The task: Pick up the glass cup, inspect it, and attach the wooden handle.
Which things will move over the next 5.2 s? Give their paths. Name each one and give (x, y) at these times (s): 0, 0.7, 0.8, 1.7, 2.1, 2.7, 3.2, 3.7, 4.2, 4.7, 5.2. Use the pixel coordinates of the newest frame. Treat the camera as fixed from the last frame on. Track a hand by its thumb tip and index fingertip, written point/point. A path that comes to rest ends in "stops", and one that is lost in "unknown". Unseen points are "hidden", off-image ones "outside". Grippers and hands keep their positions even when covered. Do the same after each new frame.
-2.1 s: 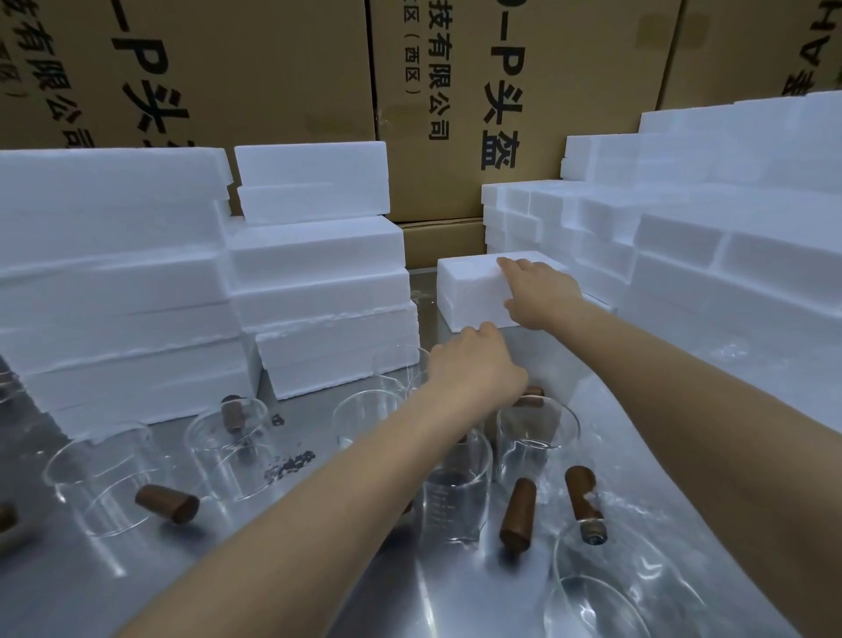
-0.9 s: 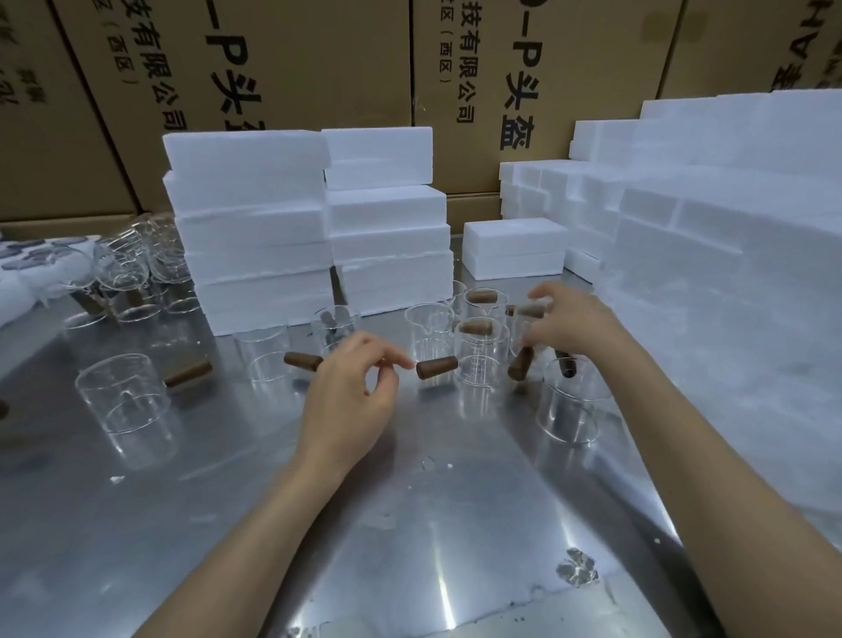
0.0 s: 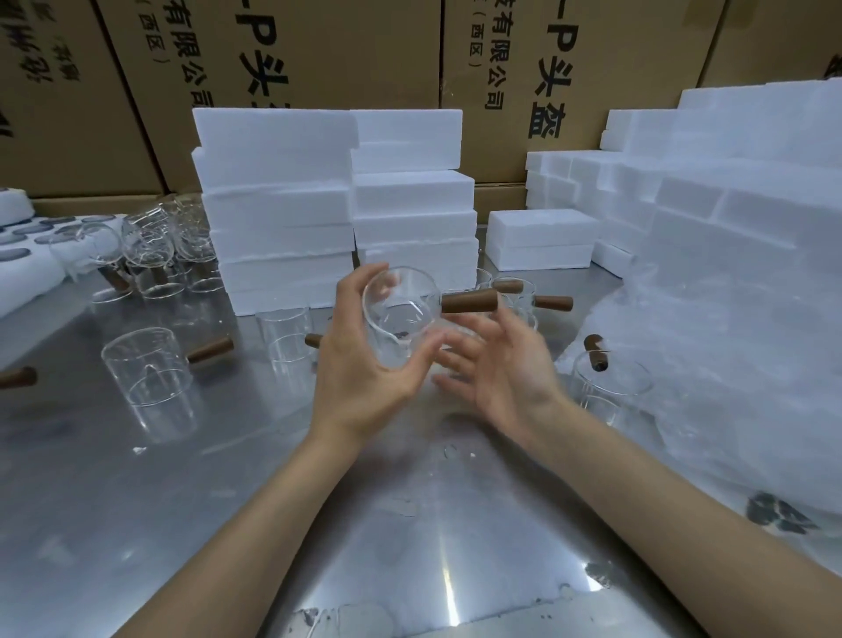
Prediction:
glass cup with wooden handle: (403, 313) (415, 334) (415, 337) (434, 347) (421, 347) (424, 335) (408, 332) (402, 327) (431, 315) (417, 317) (407, 332)
left hand: (441, 332)/(387, 268) (457, 346)/(431, 306) (462, 345)/(426, 312) (422, 379)/(440, 318) (451, 378)/(434, 319) (452, 320)/(438, 291) (410, 281)/(418, 305) (433, 294)/(420, 281) (399, 313)/(421, 279) (470, 354)/(418, 288) (423, 283)/(418, 298)
right hand: (486, 293)/(434, 314) (453, 313)/(462, 338) (457, 314)/(461, 339) (464, 318)/(471, 336) (460, 319)/(469, 341) (464, 309)/(464, 329) (443, 326)/(445, 338) (443, 318)/(436, 351) (461, 317)/(459, 354) (452, 320)/(443, 359) (445, 323)/(444, 325)

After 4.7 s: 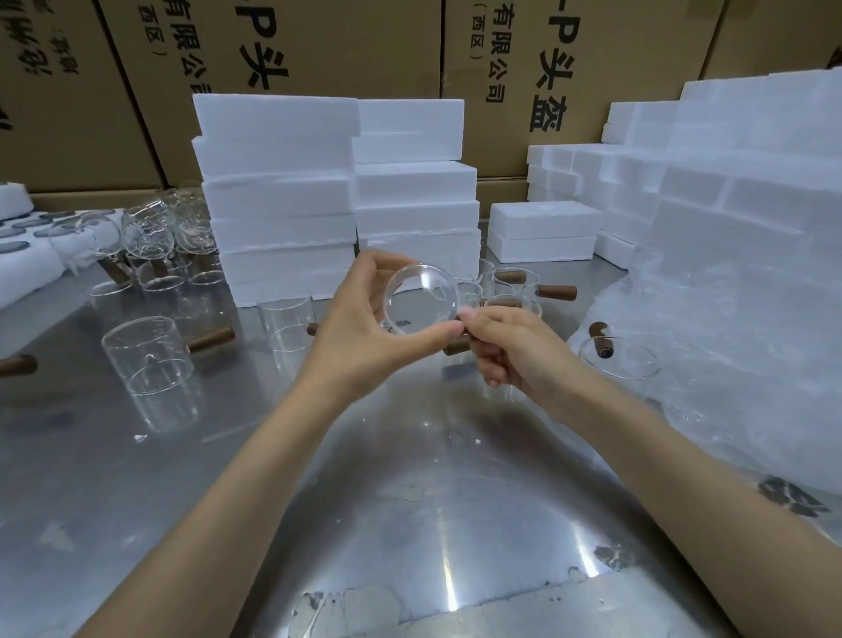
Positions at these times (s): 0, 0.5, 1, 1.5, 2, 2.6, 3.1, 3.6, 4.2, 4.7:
glass cup with wooden handle: (421, 301) (411, 317) (411, 328) (409, 314) (424, 300) (448, 278) (451, 294) (451, 270) (438, 284) (426, 289)
left hand: (476, 337)/(422, 271) (428, 265)/(422, 284) (452, 308)/(435, 286) (404, 253)/(417, 280) (455, 346)/(422, 265) (459, 322)/(404, 216) (443, 321)/(429, 247) (462, 318)/(408, 244) (472, 327)/(416, 225) (416, 279)/(424, 269)
right hand: (456, 306)/(447, 344) (449, 308)/(448, 311) (452, 307)/(454, 358) (457, 287)/(444, 313) (481, 276)/(465, 299) (475, 283)/(451, 281) (441, 300)/(449, 272) (488, 271)/(462, 272) (450, 297)/(452, 286) (464, 289)/(438, 287)

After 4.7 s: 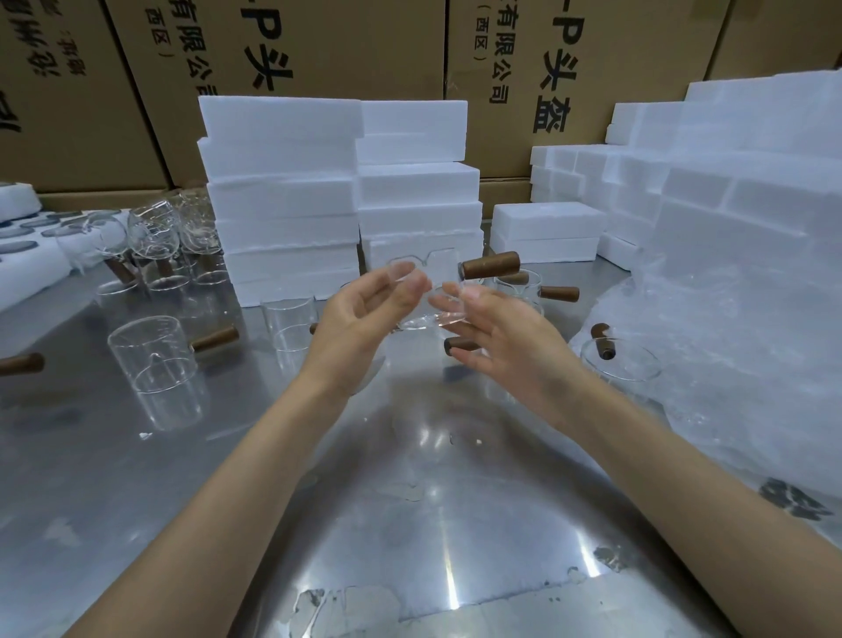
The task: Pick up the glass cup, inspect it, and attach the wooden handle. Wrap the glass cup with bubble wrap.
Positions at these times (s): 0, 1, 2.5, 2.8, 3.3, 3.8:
glass cup with wooden handle: (428, 289) (443, 386) (442, 388) (442, 388) (442, 388) (406, 370)
bubble wrap bag: hidden hidden (455, 285) (438, 294) (407, 304) (415, 297)
left hand: (418, 279)/(426, 269) (455, 414)/(438, 348) (405, 289)/(405, 283) (355, 247)/(365, 301) (411, 285)/(319, 247) (385, 315)/(368, 266)
right hand: (465, 290)/(440, 288) (529, 274)/(529, 286) (514, 265)/(507, 225) (512, 255)/(514, 242) (495, 295)/(520, 333) (459, 334)/(491, 388)

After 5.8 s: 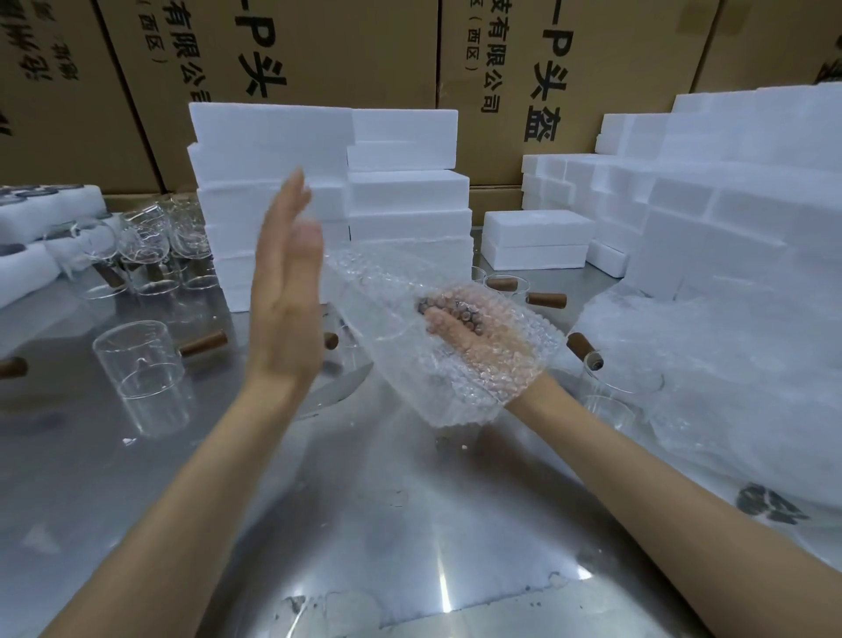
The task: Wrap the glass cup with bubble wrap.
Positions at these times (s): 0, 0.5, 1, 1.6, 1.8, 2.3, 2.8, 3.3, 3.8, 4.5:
glass cup with wooden handle: hidden hidden (412, 317) (347, 320) (374, 326) (427, 367) (418, 368) (417, 374) stops
bubble wrap bag: hidden (470, 308) (475, 334) (389, 260) (427, 275) (459, 329) (428, 334) (414, 360) (422, 372) (421, 375)

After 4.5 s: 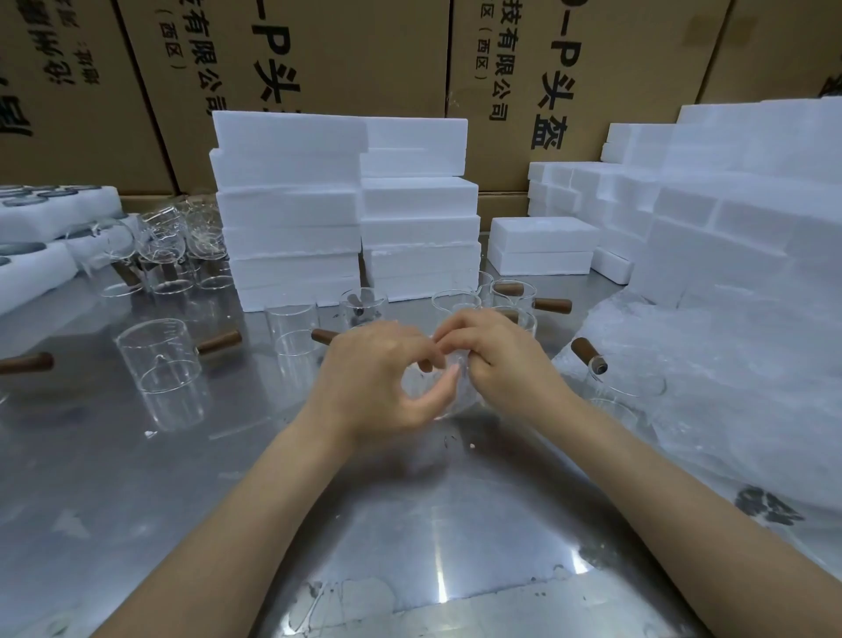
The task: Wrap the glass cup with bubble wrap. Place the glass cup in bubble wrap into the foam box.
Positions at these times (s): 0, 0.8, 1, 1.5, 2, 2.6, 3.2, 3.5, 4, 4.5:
glass cup with wooden handle: (432, 378) (434, 372) (434, 372) (434, 372) (434, 372) (434, 372) (434, 372) (463, 366) (492, 327) (492, 305)
bubble wrap bag: (432, 375) (435, 367) (435, 367) (435, 367) (435, 367) (435, 367) (435, 367) (463, 364) (482, 323) (483, 295)
white foam box lid: (420, 197) (420, 197) (420, 197) (420, 197) (443, 182) (335, 229) (293, 350) (320, 352) (319, 358) (255, 301)
white foam box base: (421, 232) (421, 232) (421, 232) (421, 232) (448, 215) (345, 293) (288, 428) (309, 429) (307, 421) (307, 421)
left hand: (458, 366)/(437, 378) (377, 271)/(385, 270) (368, 257)/(363, 244) (381, 244)/(367, 235) (406, 232)/(390, 215) (172, 211)/(246, 287) (183, 338)/(204, 382) (205, 349)/(218, 400) (215, 359)/(213, 376) (191, 338)/(192, 295)
right hand: (470, 349)/(431, 355) (502, 282)/(463, 256) (502, 228)/(489, 212) (479, 250)/(470, 235) (507, 236)/(495, 227) (436, 303)/(441, 263) (409, 406)/(398, 392) (454, 370)/(455, 329) (476, 327)/(496, 332) (495, 296)/(498, 316)

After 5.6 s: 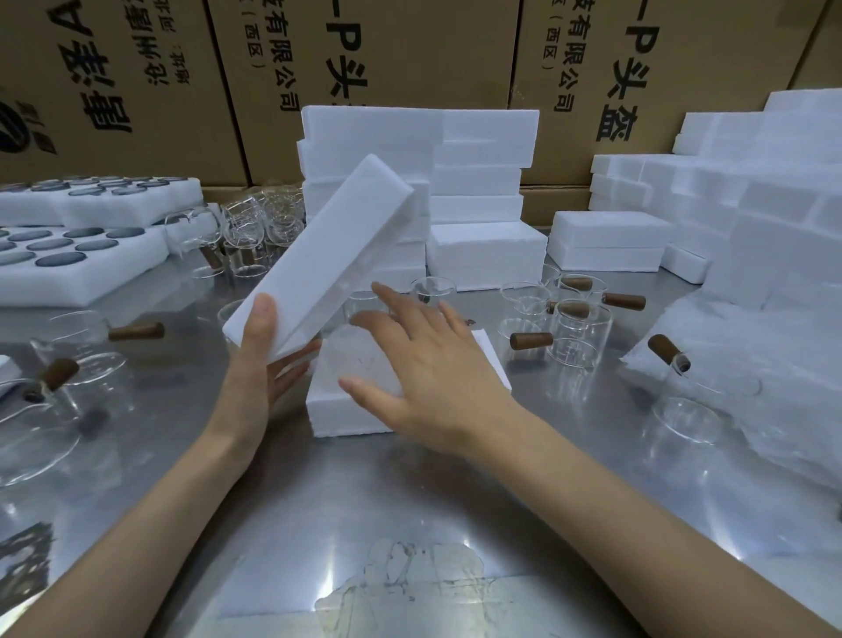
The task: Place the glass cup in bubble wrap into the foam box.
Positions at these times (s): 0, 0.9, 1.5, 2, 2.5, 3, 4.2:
white foam box lid: (322, 258) (403, 313) (407, 346) (406, 346) (472, 311) (624, 187) (624, 179)
white foam box base: (401, 391) (401, 391) (410, 406) (414, 407) (496, 370) (636, 229) (625, 202)
left hand: (265, 297)/(298, 287) (345, 348)/(336, 289) (352, 373)/(353, 308) (342, 311)/(377, 325) (432, 294)/(445, 297) (595, 160)/(552, 200) (599, 167)/(600, 181)
right hand: (343, 373)/(348, 316) (499, 260)/(471, 267) (496, 323)/(464, 336) (482, 323)/(468, 312) (558, 284)/(535, 251) (662, 176)/(651, 213) (685, 175)/(672, 200)

